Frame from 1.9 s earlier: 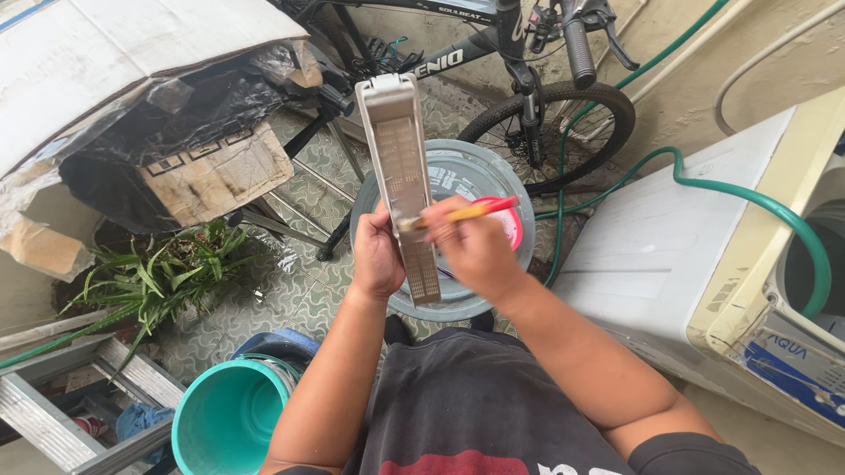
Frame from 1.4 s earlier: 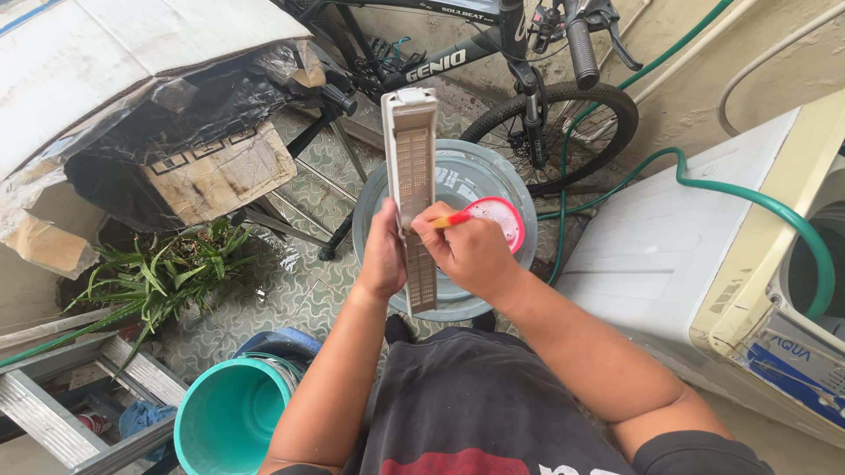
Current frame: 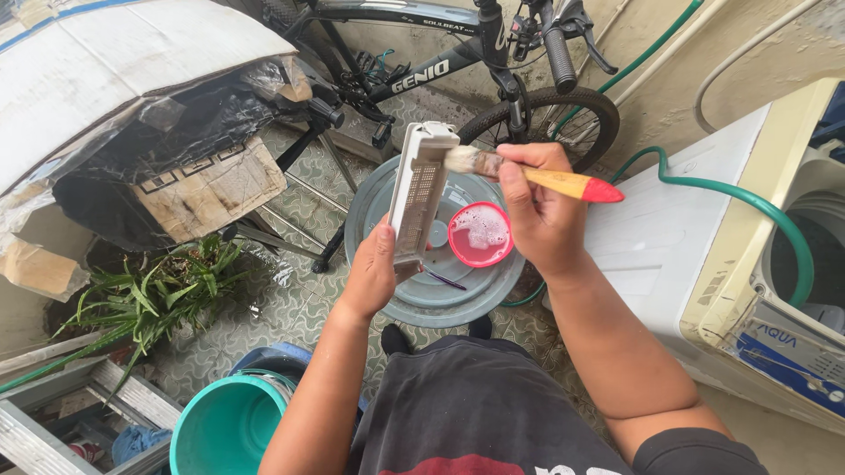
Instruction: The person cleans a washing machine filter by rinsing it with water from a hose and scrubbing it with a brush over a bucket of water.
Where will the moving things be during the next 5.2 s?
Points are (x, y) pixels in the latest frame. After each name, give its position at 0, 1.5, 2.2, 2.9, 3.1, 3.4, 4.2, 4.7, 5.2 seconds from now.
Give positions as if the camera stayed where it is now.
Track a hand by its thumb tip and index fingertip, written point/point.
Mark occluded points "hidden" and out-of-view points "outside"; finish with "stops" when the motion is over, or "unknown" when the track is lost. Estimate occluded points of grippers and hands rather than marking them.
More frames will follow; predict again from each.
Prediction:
white hinged washing machine lint filter: (417, 201) (421, 243) (408, 226) (416, 231) (413, 230) (417, 230) (413, 243) (419, 254) (415, 243)
paintbrush with yellow and red handle: (531, 175) (493, 231) (465, 269) (473, 254) (461, 262) (475, 255) (532, 215) (464, 271) (474, 258)
left hand: (385, 225)/(414, 208) (431, 253)/(407, 187) (430, 236)/(401, 186) (436, 241)/(410, 191) (431, 242)/(414, 188) (441, 243)/(420, 191) (414, 236)/(414, 221) (416, 231)/(415, 214) (420, 228)/(419, 211)
right hand: (511, 169)/(508, 154) (474, 236)/(477, 211) (436, 271)/(449, 240) (445, 251)/(456, 226) (431, 268)/(446, 241) (444, 260)/(457, 236) (516, 215)/(509, 205) (437, 270)/(454, 241) (450, 244)/(465, 222)

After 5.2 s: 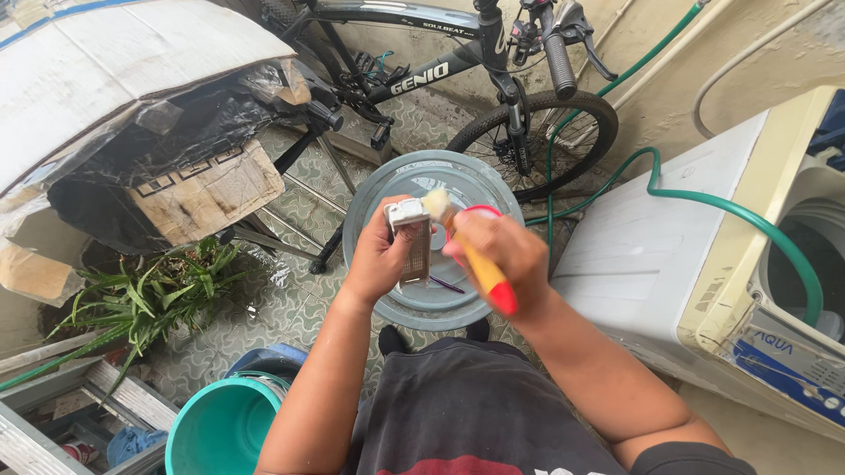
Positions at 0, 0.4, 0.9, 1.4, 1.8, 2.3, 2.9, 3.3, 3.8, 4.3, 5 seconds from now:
white hinged washing machine lint filter: (412, 237) (413, 239) (413, 238) (412, 240) (412, 241) (408, 239) (420, 260) (416, 226) (417, 213) (424, 223) (427, 226)
paintbrush with yellow and red handle: (470, 252) (462, 241) (458, 254) (464, 245) (470, 244) (487, 224) (491, 229) (497, 223) (475, 239) (479, 204) (488, 178)
left hand: (417, 223)/(417, 205) (416, 220)/(416, 202) (417, 224)/(416, 206) (415, 220)/(417, 202) (419, 221)/(419, 203) (407, 216)/(409, 198) (427, 226)/(410, 171) (443, 234)/(401, 169) (428, 224)/(409, 170) (431, 213)/(406, 169) (433, 211)/(406, 167)
right hand: (446, 238)/(462, 216) (436, 242)/(451, 220) (440, 243)/(451, 221) (439, 231)/(454, 205) (449, 237)/(459, 226) (458, 214)/(473, 191) (467, 229)/(473, 201) (475, 220)/(479, 201) (450, 243)/(456, 222) (449, 199)/(468, 190) (462, 178)/(467, 189)

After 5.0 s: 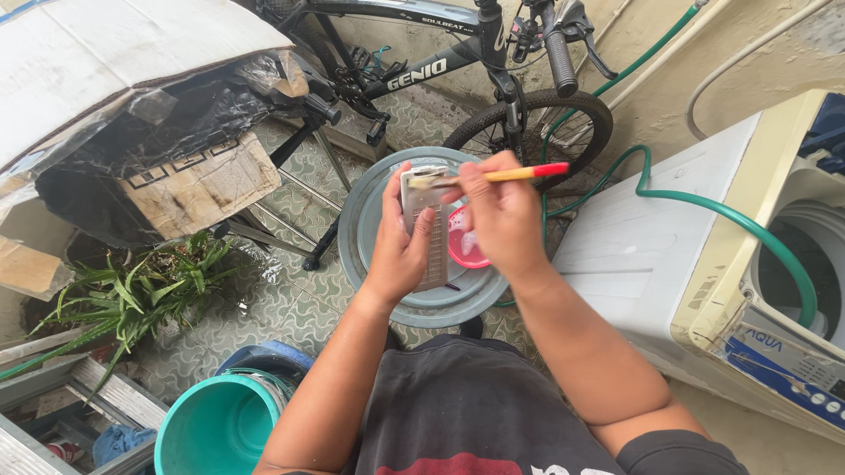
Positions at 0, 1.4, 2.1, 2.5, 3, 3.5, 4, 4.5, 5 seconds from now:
paintbrush with yellow and red handle: (488, 177) (498, 181) (466, 208) (465, 222) (480, 200) (494, 187) (492, 187) (496, 174) (500, 187)
right hand: (462, 176)/(467, 188) (475, 172)/(485, 184) (440, 203)/(458, 189) (441, 208)/(462, 199) (459, 190)/(472, 187) (478, 174)/(483, 183) (474, 177)/(480, 184) (478, 166)/(480, 174) (482, 180)/(485, 188)

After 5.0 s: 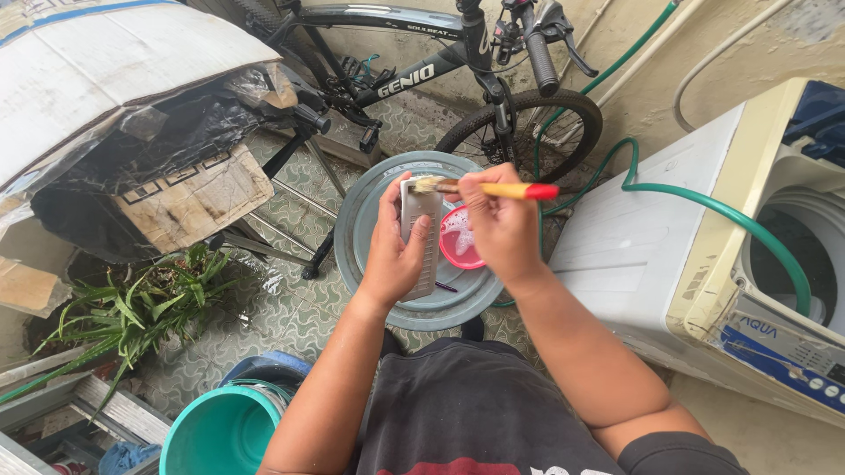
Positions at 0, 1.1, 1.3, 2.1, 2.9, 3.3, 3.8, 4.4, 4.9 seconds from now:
paintbrush with yellow and red handle: (485, 189) (469, 219) (483, 206) (478, 204) (484, 198) (481, 201) (530, 208) (482, 226) (491, 217)
right hand: (467, 182)/(471, 190) (451, 212)/(462, 200) (462, 205)/(468, 195) (455, 204)/(459, 199) (468, 193)/(472, 195) (463, 198)/(465, 193) (516, 197)/(516, 196) (456, 213)/(468, 202) (485, 205)/(489, 194)

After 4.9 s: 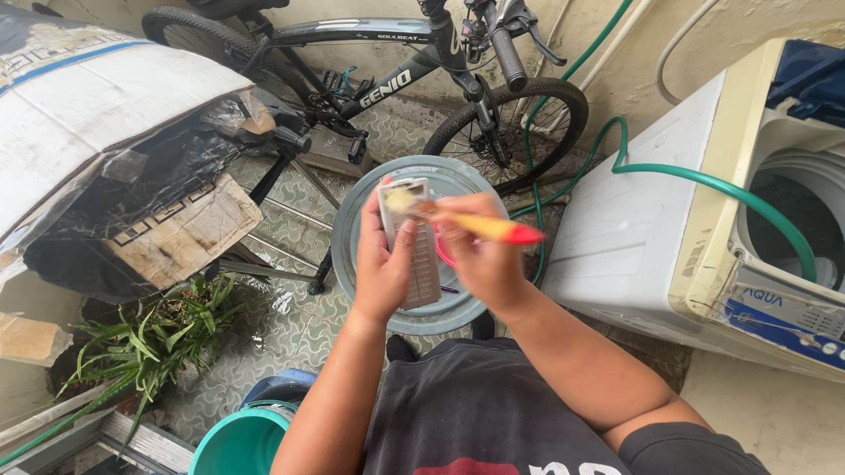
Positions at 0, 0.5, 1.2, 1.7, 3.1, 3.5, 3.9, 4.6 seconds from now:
white hinged washing machine lint filter: (412, 244) (407, 240) (402, 243) (420, 237) (390, 278) (415, 260) (445, 228) (422, 206)
paintbrush with yellow and red handle: (465, 220) (474, 252) (469, 241) (472, 247) (484, 237) (511, 215) (474, 254) (439, 247)
left hand: (413, 222)/(389, 180) (385, 218)/(400, 193) (380, 225)/(391, 195) (395, 235)/(412, 215) (374, 316)/(372, 288) (393, 289)/(396, 262) (398, 239)/(426, 217) (384, 207)/(416, 192)
right hand: (456, 209)/(460, 197) (457, 246)/(455, 236) (435, 262)/(430, 246) (443, 244)/(437, 247) (478, 243)/(478, 233) (512, 211)/(515, 209) (475, 248)/(472, 245) (427, 247)/(437, 242)

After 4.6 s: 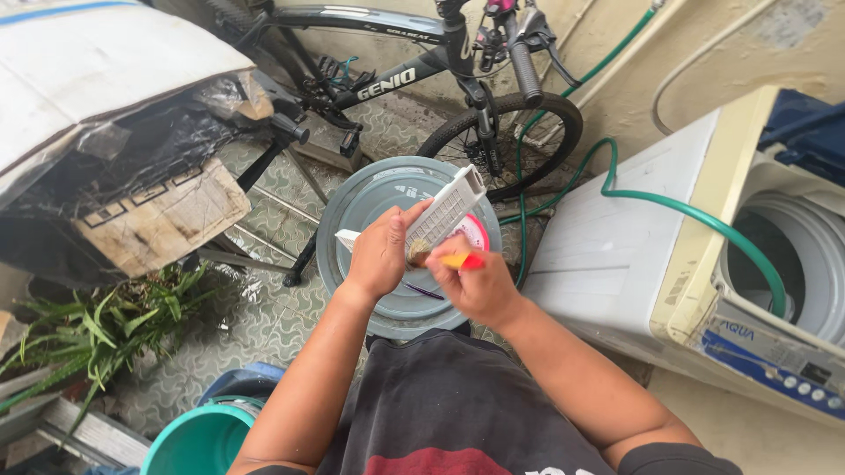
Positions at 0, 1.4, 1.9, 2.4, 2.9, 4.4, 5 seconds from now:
white hinged washing machine lint filter: (437, 218) (442, 213) (443, 209) (409, 225) (411, 224) (420, 215) (389, 191)
paintbrush with yellow and red handle: (449, 260) (495, 201) (465, 243) (496, 226) (472, 253) (498, 240) (498, 257)
left hand: (400, 216)/(430, 201) (377, 215)/(428, 202) (384, 210)/(429, 198) (397, 200)/(396, 172) (397, 198)/(397, 165) (389, 208)/(406, 183) (380, 200)/(383, 175)
right hand: (438, 259)/(447, 255) (476, 214)/(479, 208) (451, 251)/(459, 243) (491, 216)/(492, 210) (440, 276)/(449, 272) (470, 237)/(460, 240) (494, 250)/(477, 239)

